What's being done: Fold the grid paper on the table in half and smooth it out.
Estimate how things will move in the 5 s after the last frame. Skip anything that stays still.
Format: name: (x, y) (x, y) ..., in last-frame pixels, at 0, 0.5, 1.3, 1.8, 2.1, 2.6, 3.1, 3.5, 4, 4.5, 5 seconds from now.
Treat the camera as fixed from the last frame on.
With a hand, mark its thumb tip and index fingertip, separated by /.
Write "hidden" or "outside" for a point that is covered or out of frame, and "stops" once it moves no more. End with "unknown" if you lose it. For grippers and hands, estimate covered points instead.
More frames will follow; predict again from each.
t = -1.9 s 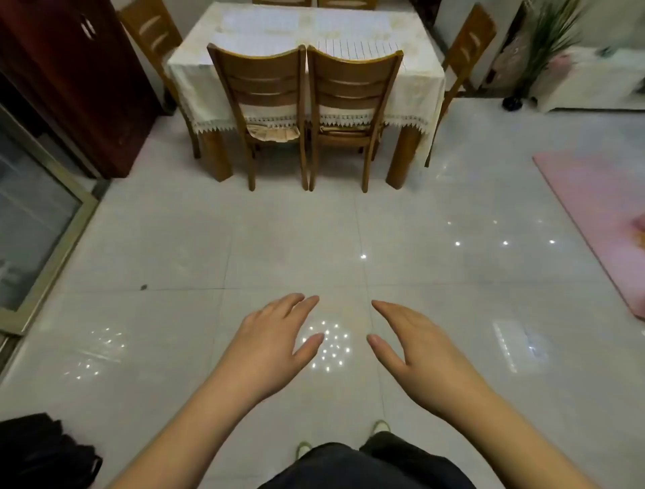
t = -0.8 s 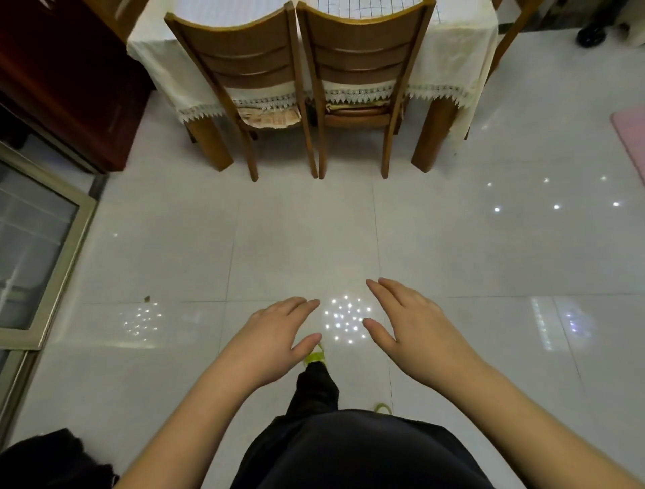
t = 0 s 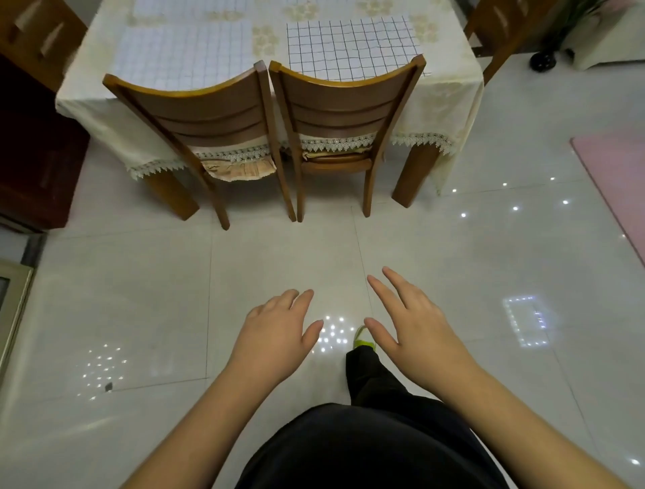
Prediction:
white sheet with black grid: (353, 48) (353, 48) (353, 48) (353, 48) (353, 48) (357, 45) (356, 61) (355, 67) (355, 67) (355, 68) (352, 56)
left hand: (320, 314)/(312, 281) (361, 189)/(351, 169) (333, 70)/(329, 49) (360, 31)/(356, 16) (369, 21)/(364, 8) (347, 44)/(343, 42) (329, 55)/(324, 52) (309, 58)/(311, 53) (308, 56)/(311, 52) (303, 65)/(301, 60) (303, 44)/(301, 42)
right hand: (366, 316)/(371, 273) (400, 186)/(398, 163) (350, 71)/(356, 59) (375, 23)/(376, 14) (386, 14)/(384, 8) (372, 31)/(370, 37) (378, 52)/(377, 54) (379, 53)/(379, 51) (381, 51)/(382, 50) (389, 53)/(390, 51) (392, 38)/(394, 38)

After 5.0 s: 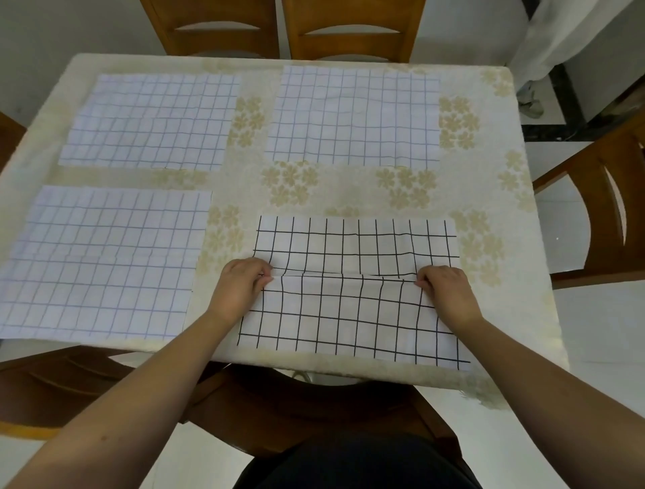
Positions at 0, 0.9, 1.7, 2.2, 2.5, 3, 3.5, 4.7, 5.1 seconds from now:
white sheet with black grid: (353, 282) (347, 289) (343, 291) (344, 286) (345, 252) (343, 248) (344, 284) (349, 284) (349, 286)
left hand: (269, 279)/(266, 278) (249, 287)/(244, 281) (230, 272)/(234, 265) (229, 267)/(226, 265) (213, 226)/(209, 225) (220, 274)/(222, 263) (245, 300)/(237, 292) (311, 335)/(313, 306) (285, 322)/(284, 294)
right hand: (419, 281)/(423, 287) (438, 294)/(443, 288) (442, 298)/(448, 297) (459, 288)/(463, 283) (475, 248)/(476, 247) (472, 296)/(464, 286) (436, 324)/(436, 307) (344, 343)/(348, 313) (370, 338)/(372, 304)

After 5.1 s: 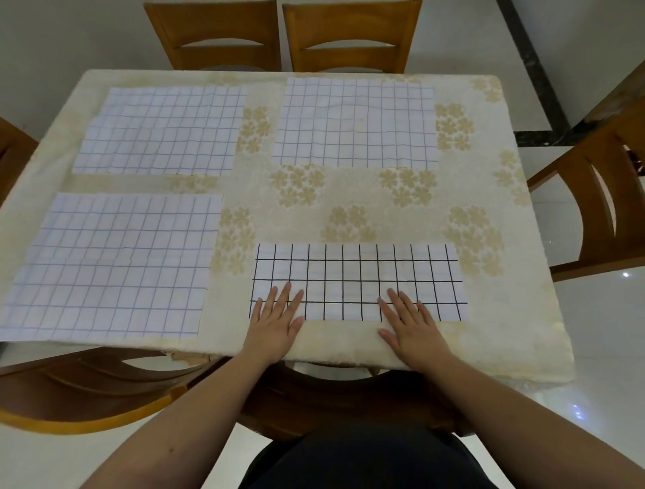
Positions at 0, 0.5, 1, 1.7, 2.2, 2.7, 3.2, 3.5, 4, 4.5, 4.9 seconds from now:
white sheet with black grid: (358, 281) (359, 282) (359, 282) (391, 279) (413, 271) (406, 281) (405, 287) (405, 289) (406, 293) stops
left hand: (299, 315)/(297, 288) (254, 308)/(241, 299) (257, 304)/(251, 310) (345, 276)/(340, 250) (420, 293)/(426, 271) (363, 312)/(344, 278) (351, 324)/(346, 282) (355, 332)/(362, 289) (350, 332)/(355, 297) (364, 331)/(357, 301) (373, 305)/(369, 281)
right hand: (382, 327)/(382, 295) (380, 321)/(382, 292) (353, 338)/(354, 302) (358, 335)/(357, 301) (417, 261)/(416, 280) (435, 271)/(439, 283) (447, 286)/(454, 293) (444, 293)/(464, 304) (449, 302)/(458, 315) (451, 304)/(456, 309) (451, 304)/(456, 308)

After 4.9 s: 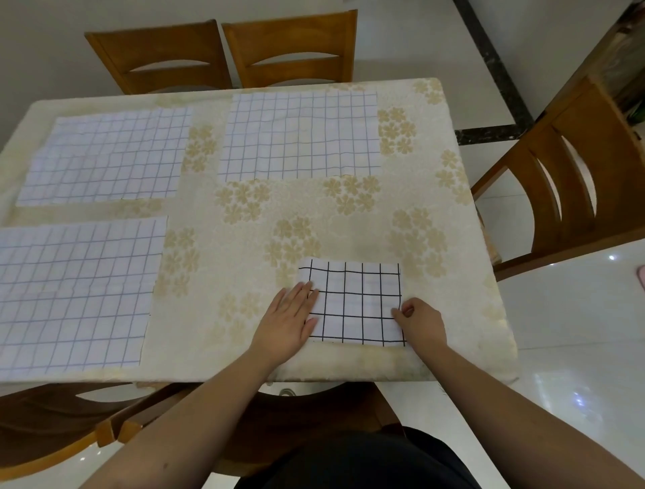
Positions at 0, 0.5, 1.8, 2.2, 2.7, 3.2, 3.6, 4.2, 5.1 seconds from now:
white sheet with black grid: (352, 302) (350, 301) (348, 301) (348, 301) (349, 302) (349, 301) (341, 297) (350, 279) (331, 302)
left hand: (314, 317)/(312, 293) (325, 325)/(320, 274) (318, 306)/(314, 273) (328, 314)/(331, 284) (335, 334)/(339, 307) (334, 335)/(336, 306) (346, 346)/(337, 304) (321, 290)/(327, 284) (287, 303)/(296, 301)
right hand: (394, 309)/(400, 313) (394, 309)/(401, 314) (367, 320)/(377, 292) (400, 314)/(412, 299) (392, 316)/(405, 316) (377, 315)/(392, 312) (367, 302)/(370, 319) (393, 270)/(393, 267) (369, 305)/(359, 296)

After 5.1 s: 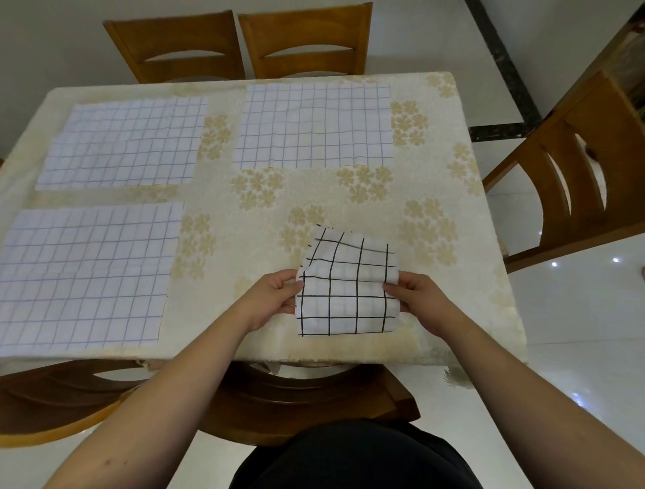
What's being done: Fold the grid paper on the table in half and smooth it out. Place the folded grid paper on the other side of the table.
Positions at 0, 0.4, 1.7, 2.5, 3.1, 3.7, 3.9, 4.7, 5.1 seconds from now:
white sheet with black grid: (347, 284) (350, 310) (347, 313) (340, 312) (342, 314) (343, 314) (345, 314) (352, 308) (350, 303)
left hand: (303, 285)/(313, 282) (295, 288)/(312, 288) (292, 315)/(317, 311) (333, 332)/(329, 298) (334, 332)/(334, 299) (306, 310)/(294, 285) (310, 310)/(296, 296) (325, 303)/(328, 300) (312, 298)/(312, 291)
right hand: (384, 287)/(373, 278) (390, 286)/(378, 290) (408, 316)/(384, 316) (353, 315)/(352, 290) (353, 322)/(354, 297) (374, 318)/(389, 296) (377, 323)/(405, 308) (375, 305)/(386, 297) (380, 308)/(378, 298)

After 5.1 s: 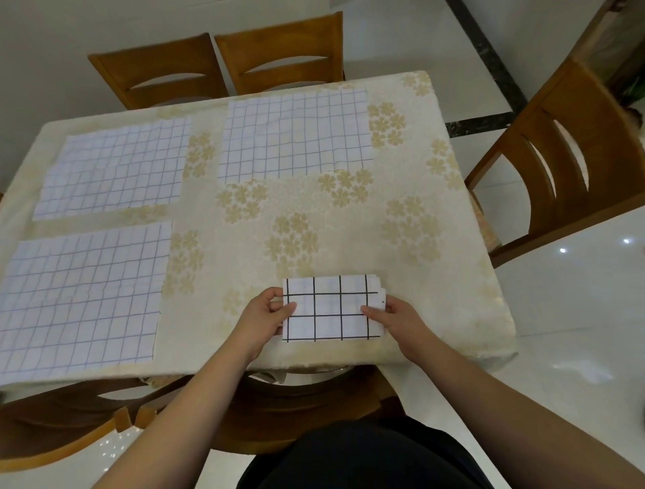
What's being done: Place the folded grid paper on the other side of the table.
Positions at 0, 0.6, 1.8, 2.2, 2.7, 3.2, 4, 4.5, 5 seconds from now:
white sheet with black grid: (333, 307) (349, 338) (640, 459) outside outside outside outside outside outside
left hand: (294, 304)/(295, 297) (304, 314)/(306, 312) (586, 397)/(586, 399) outside outside outside outside outside (631, 37)/(624, 44)
right hand: (362, 309)/(361, 299) (387, 338)/(386, 335) outside outside outside outside outside outside outside

